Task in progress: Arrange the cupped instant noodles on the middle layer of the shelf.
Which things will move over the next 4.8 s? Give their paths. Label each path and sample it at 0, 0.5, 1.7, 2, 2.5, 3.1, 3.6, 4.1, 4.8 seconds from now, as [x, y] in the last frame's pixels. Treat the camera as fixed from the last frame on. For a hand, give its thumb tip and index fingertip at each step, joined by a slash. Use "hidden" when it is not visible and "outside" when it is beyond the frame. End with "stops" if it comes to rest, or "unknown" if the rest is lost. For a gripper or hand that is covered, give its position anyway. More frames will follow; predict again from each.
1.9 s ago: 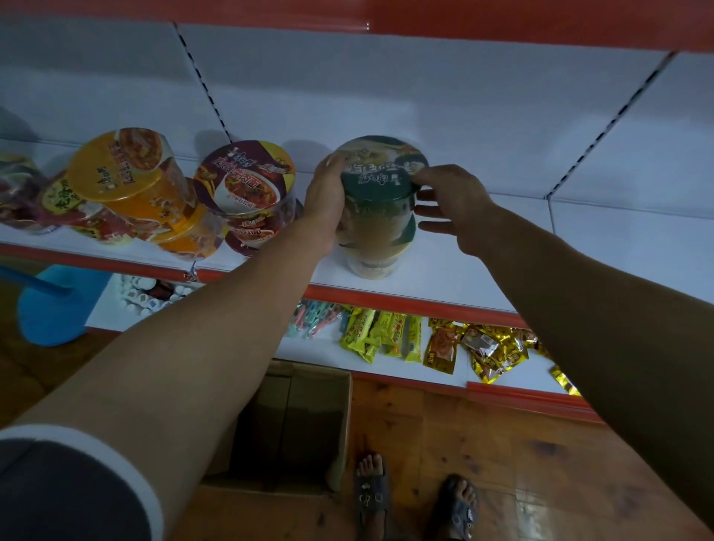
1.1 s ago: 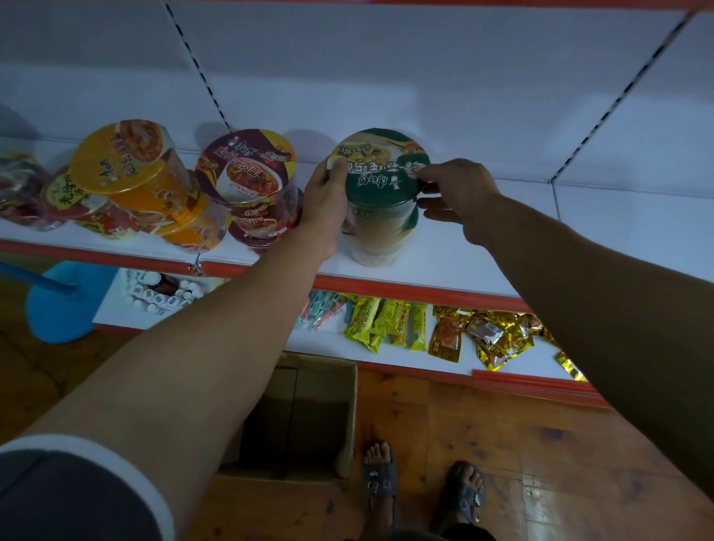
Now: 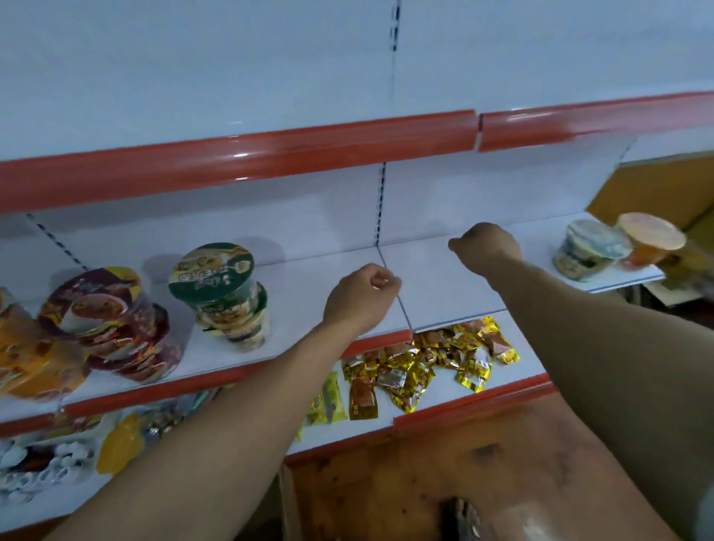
green instant noodle cup: [589, 249] [589, 249] [570, 241] [509, 236] [414, 246] [353, 285] [330, 296] [321, 297] [317, 299]
left hand: [398, 275]/[395, 276] [585, 284]/[567, 289] [567, 228]/[557, 228] [503, 218]/[492, 223] [393, 217]/[394, 224] [329, 254]/[334, 272] [301, 284]/[304, 288] [299, 303]/[297, 296] [314, 303]/[312, 302]
right hand: [457, 243]/[464, 258] [641, 251]/[644, 259] [604, 233]/[609, 236] [537, 221]/[543, 226] [442, 226]/[444, 232] [366, 252]/[372, 262] [347, 264]/[344, 275] [339, 288]/[339, 284] [377, 277]/[378, 275]

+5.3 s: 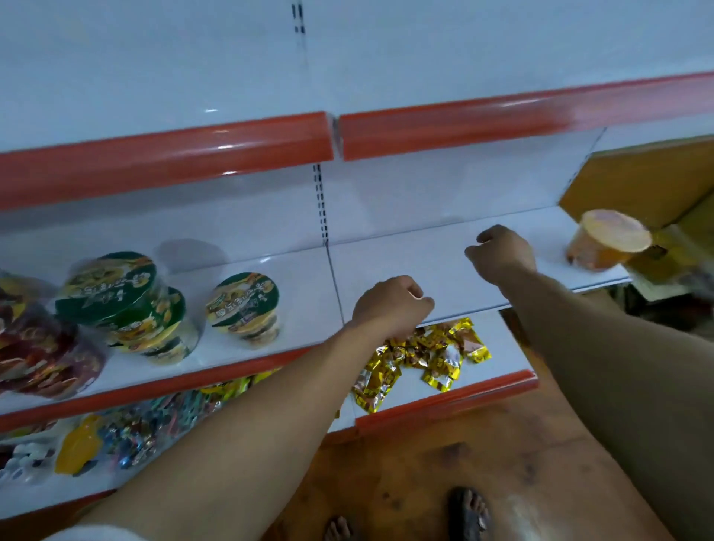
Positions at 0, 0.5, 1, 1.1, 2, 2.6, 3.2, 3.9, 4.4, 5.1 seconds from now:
orange instant noodle cup: [605, 240] [605, 240] [585, 243] [584, 244] [491, 218] [351, 253] [350, 268] [339, 288] [326, 289] [327, 294]
left hand: [432, 297]/[425, 296] [605, 277]/[579, 274] [623, 246]/[586, 243] [621, 243]/[588, 242] [507, 209]/[496, 201] [321, 222]/[328, 231] [310, 237]/[323, 251] [305, 278]/[314, 278] [294, 290]/[295, 286] [298, 315]/[302, 312]
right hand: [476, 250]/[479, 238] [653, 241]/[652, 233] [651, 235]/[653, 233] [647, 232]/[649, 231] [539, 204]/[543, 221] [368, 220]/[368, 229] [361, 237]/[356, 244] [350, 279]/[353, 275] [338, 290]/[348, 275] [366, 288]/[371, 289]

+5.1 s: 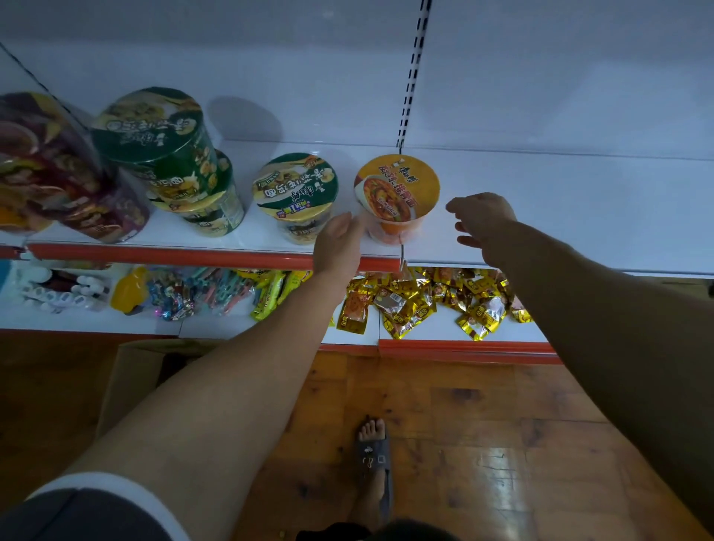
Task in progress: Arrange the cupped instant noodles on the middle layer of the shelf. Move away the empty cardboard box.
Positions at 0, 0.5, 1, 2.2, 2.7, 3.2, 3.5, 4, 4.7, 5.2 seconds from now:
empty open cardboard box: [151, 377] [151, 377] [151, 377] [151, 377] [160, 392] [173, 411] [163, 430] outside outside outside
left hand: [361, 216]/[365, 214] [354, 392]/[351, 412] outside [118, 433]/[86, 411] unknown
right hand: [449, 205]/[452, 208] [458, 332]/[464, 339] [177, 439]/[186, 460] [223, 414]/[249, 399] unknown

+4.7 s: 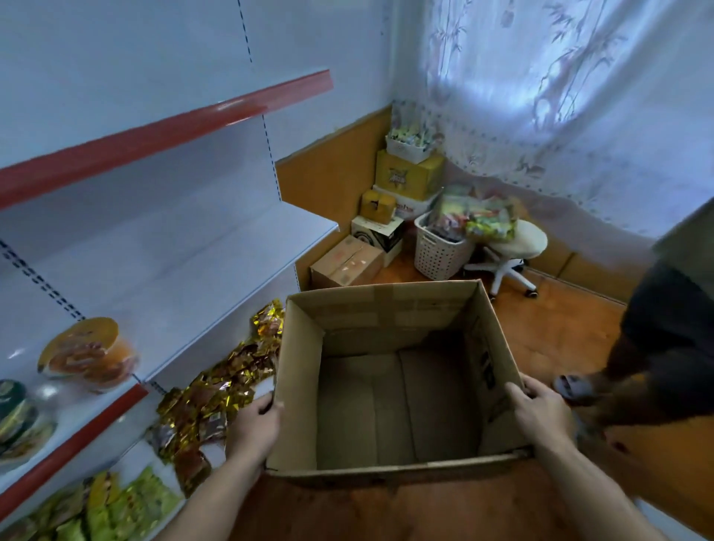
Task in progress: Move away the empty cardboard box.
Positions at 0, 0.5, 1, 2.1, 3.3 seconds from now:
empty open cardboard box: [393, 385] [440, 290] [444, 227] [419, 245] [399, 273]
left hand: [281, 399]/[275, 391] [361, 289]/[367, 286] [383, 231]/[378, 234] [391, 264]/[384, 272] [392, 298]/[387, 302]
right hand: [505, 381]/[505, 376] [523, 278]/[524, 279] [505, 206]/[505, 206] [450, 218]/[447, 221] [426, 252]/[422, 253]

